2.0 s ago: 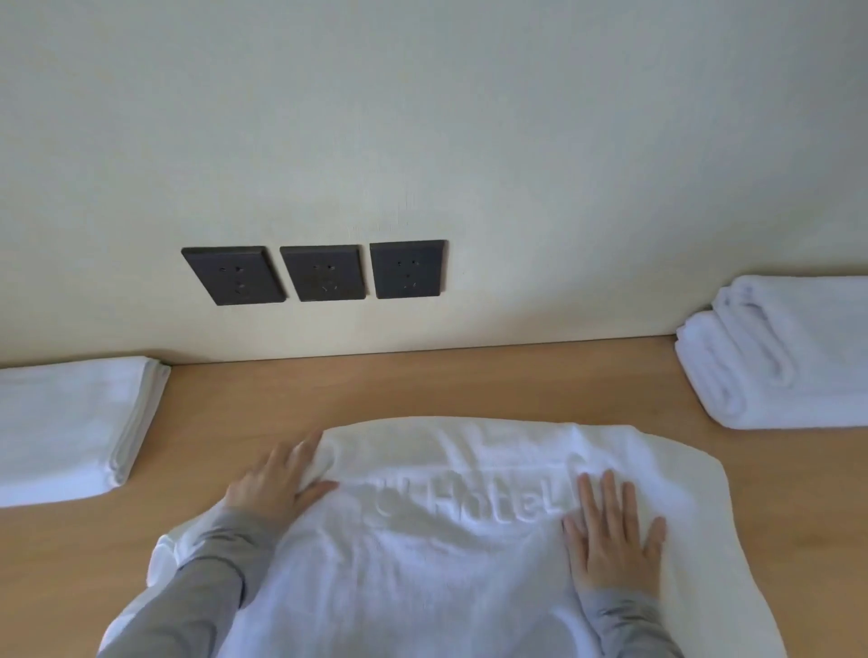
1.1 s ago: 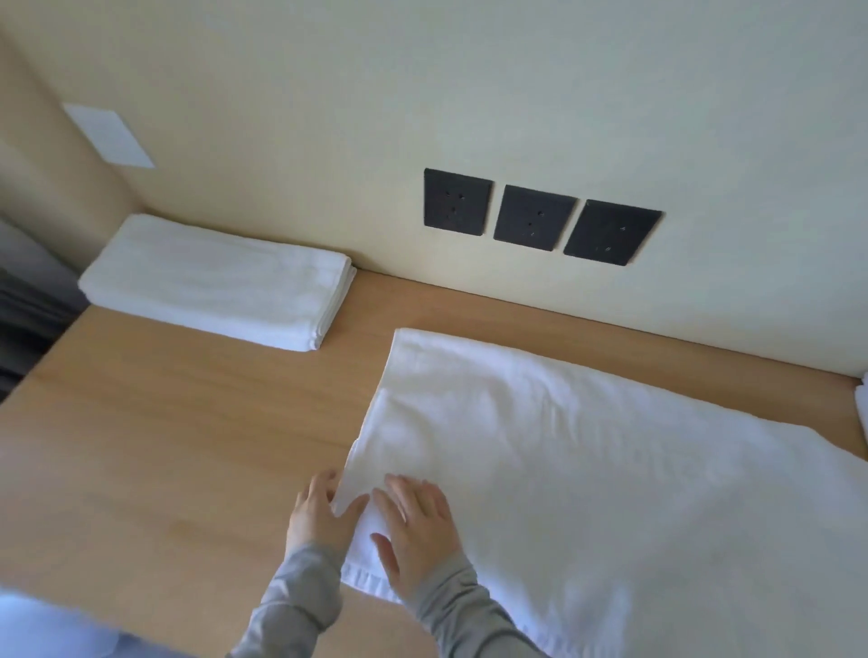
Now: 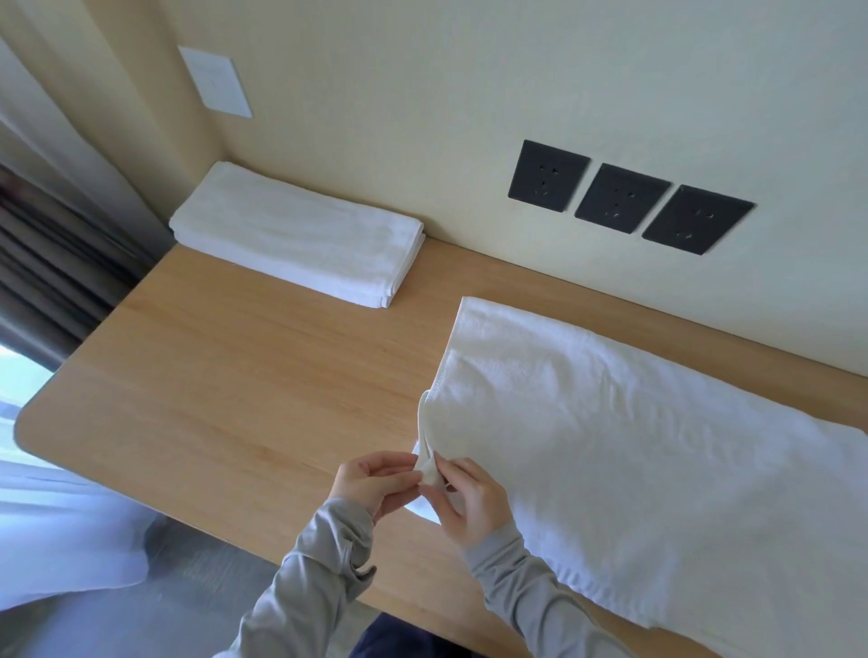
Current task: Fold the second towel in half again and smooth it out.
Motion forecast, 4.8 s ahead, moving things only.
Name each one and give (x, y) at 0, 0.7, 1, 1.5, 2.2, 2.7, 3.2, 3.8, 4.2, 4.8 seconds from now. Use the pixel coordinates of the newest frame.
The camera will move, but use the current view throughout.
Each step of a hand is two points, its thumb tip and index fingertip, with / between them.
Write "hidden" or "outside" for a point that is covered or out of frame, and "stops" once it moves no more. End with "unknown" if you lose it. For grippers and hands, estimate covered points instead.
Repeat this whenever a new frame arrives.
white towel with U Hotel logo: (658, 495) (656, 492) (663, 483) (660, 495) (671, 501) (661, 482) (586, 453) (547, 455) (563, 439) (596, 456)
left hand: (419, 481)/(417, 467) (396, 469)/(387, 452) (421, 486)/(413, 479) (427, 461)/(423, 468) (439, 465)/(447, 446) (453, 468)/(434, 449) (462, 477)/(459, 455) (394, 446)/(396, 431) (392, 453)/(394, 439) (375, 444)/(377, 434)
right hand: (422, 484)/(429, 462) (522, 418)/(508, 429) (551, 417)/(537, 398) (497, 445)/(483, 429) (463, 454)/(458, 450) (462, 491)/(442, 454) (491, 354)/(442, 350) (478, 320)/(457, 316) (493, 287)/(483, 289) (524, 263)/(529, 249)

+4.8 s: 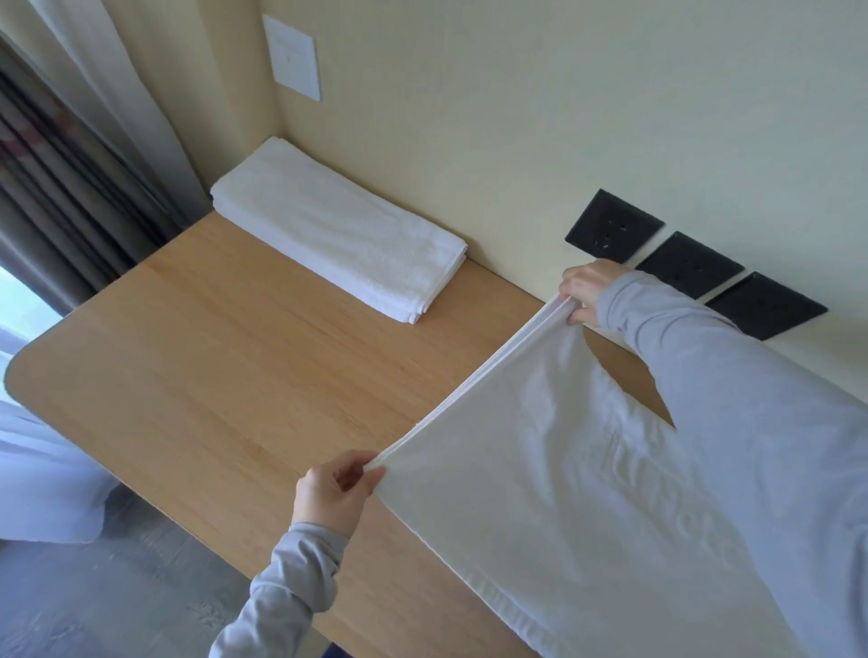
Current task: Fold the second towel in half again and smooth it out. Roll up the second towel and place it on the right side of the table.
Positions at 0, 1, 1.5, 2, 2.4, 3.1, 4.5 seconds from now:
white towel with U Hotel logo: (610, 543) outside hidden hidden hidden hidden (533, 537)

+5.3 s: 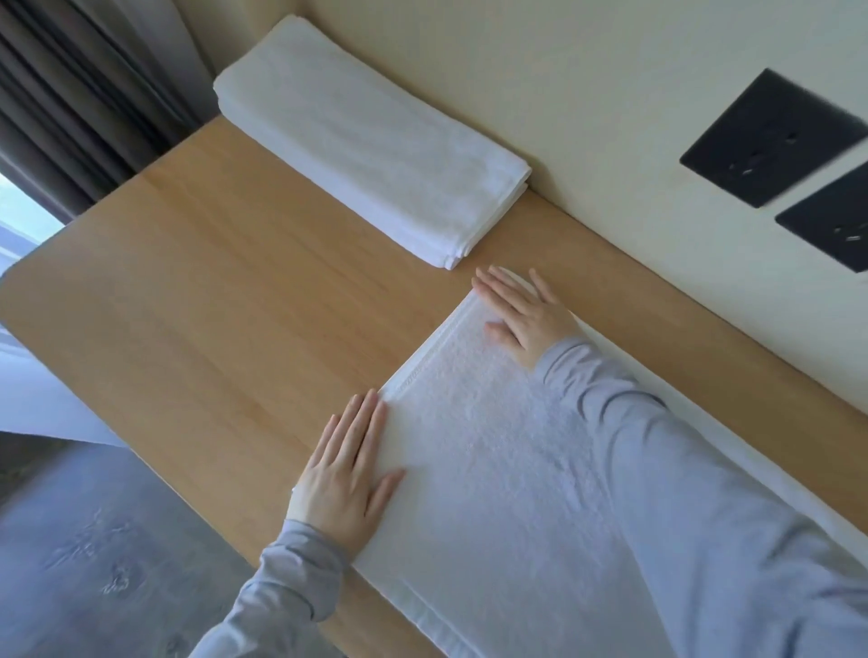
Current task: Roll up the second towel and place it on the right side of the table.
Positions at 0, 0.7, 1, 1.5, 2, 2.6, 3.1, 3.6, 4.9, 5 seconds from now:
white towel with U Hotel logo: (570, 529) (641, 571) (674, 589) (655, 597) (653, 581) (663, 600) (676, 614) (663, 602) (674, 618) (677, 622)
left hand: (400, 459)/(376, 405) (400, 458)/(374, 401) (467, 496)/(445, 438) (540, 541)/(505, 469) (673, 639)/(640, 556) (679, 639)/(639, 549) outside/(744, 620) outside/(764, 639) stops
right hand: (486, 325)/(477, 286) (605, 406)/(610, 369) (574, 449)/(585, 400) (768, 514)/(777, 468) (656, 636)/(654, 575) outside outside outside outside outside

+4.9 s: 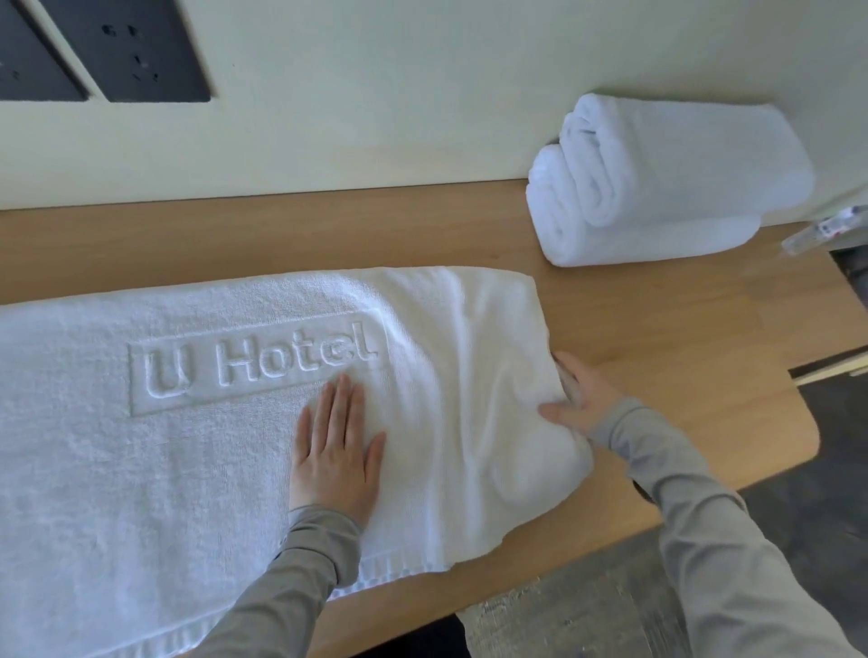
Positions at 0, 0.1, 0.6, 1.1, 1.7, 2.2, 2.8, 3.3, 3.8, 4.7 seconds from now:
white towel with U Hotel logo: (244, 454) (248, 455) (254, 448) (268, 448) (288, 444) (278, 446) (276, 442) (280, 443) (278, 442) (289, 437)
left hand: (376, 429)/(348, 391) (376, 427)/(348, 391) (376, 431)/(347, 391) (378, 429)/(346, 390) (388, 424)/(344, 387) (396, 420)/(348, 388) (420, 413)/(377, 381) (420, 414)/(379, 388) (417, 409)/(372, 381) (420, 414)/(374, 382)
right hand: (531, 407)/(532, 354) (541, 393)/(552, 346) (554, 463)/(580, 451) (579, 471)/(592, 478) (563, 475)/(578, 462) (575, 472)/(590, 457) (519, 263)/(532, 246) (414, 333)/(404, 309) (458, 272)/(461, 241) (463, 462)/(457, 410)

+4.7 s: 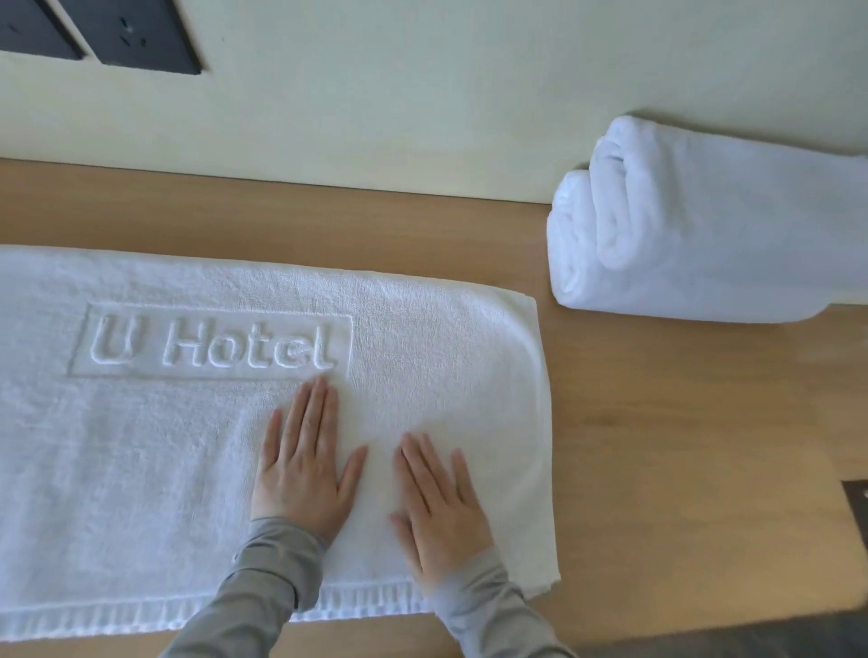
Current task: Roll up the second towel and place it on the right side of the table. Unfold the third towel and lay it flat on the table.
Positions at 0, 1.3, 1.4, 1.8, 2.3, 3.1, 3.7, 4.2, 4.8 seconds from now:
white towel with U Hotel logo: (203, 434) (204, 431) (201, 431) (201, 435) (196, 435) (221, 427) (279, 452) (274, 464) (103, 476)
left hand: (359, 439)/(323, 392) (358, 435)/(324, 394) (358, 435)/(324, 393) (359, 438)/(325, 393) (357, 437)/(326, 395) (358, 441)/(308, 407) (462, 541)/(459, 584) (448, 561)/(443, 587) outside
right hand: (395, 505)/(405, 444) (523, 296)/(519, 303) (535, 293)/(524, 294) (440, 330)/(441, 296) (440, 402)/(457, 357) (512, 350)/(516, 307) (490, 303)/(504, 290) (490, 271)/(490, 254) (290, 178)/(244, 128)

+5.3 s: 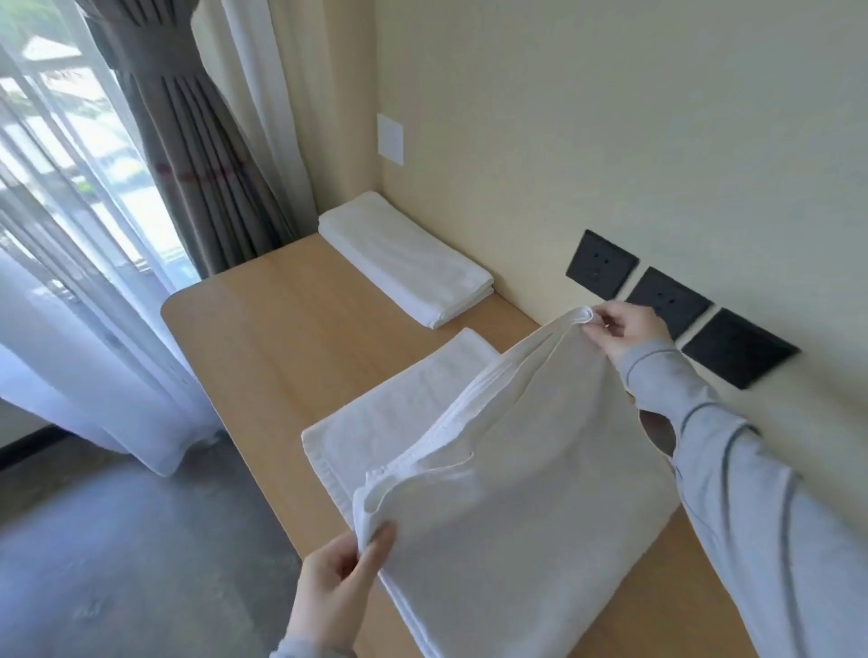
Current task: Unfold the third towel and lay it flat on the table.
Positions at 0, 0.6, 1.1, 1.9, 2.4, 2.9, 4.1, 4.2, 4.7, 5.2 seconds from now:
white towel with U Hotel logo: (502, 495) (433, 457) (434, 442) (440, 442) (444, 444) (443, 445) (429, 452) (427, 449) (437, 445) (446, 441)
left hand: (393, 535)/(364, 585) (325, 456)/(335, 459) (326, 426)/(308, 419) (339, 412)/(318, 419) (328, 435)/(316, 420) (328, 429)/(312, 424) (307, 410)/(301, 401) (298, 406)/(313, 401) (367, 410)/(348, 396) (370, 411)/(349, 393)
right hand: (584, 322)/(581, 320) (473, 331)/(472, 337) (470, 327)/(471, 331) (443, 352)/(443, 346) (443, 355)/(448, 341) (440, 353)/(448, 338) (444, 331)/(450, 322) (453, 333)/(448, 319) (468, 353)/(466, 326) (409, 462)/(406, 429)

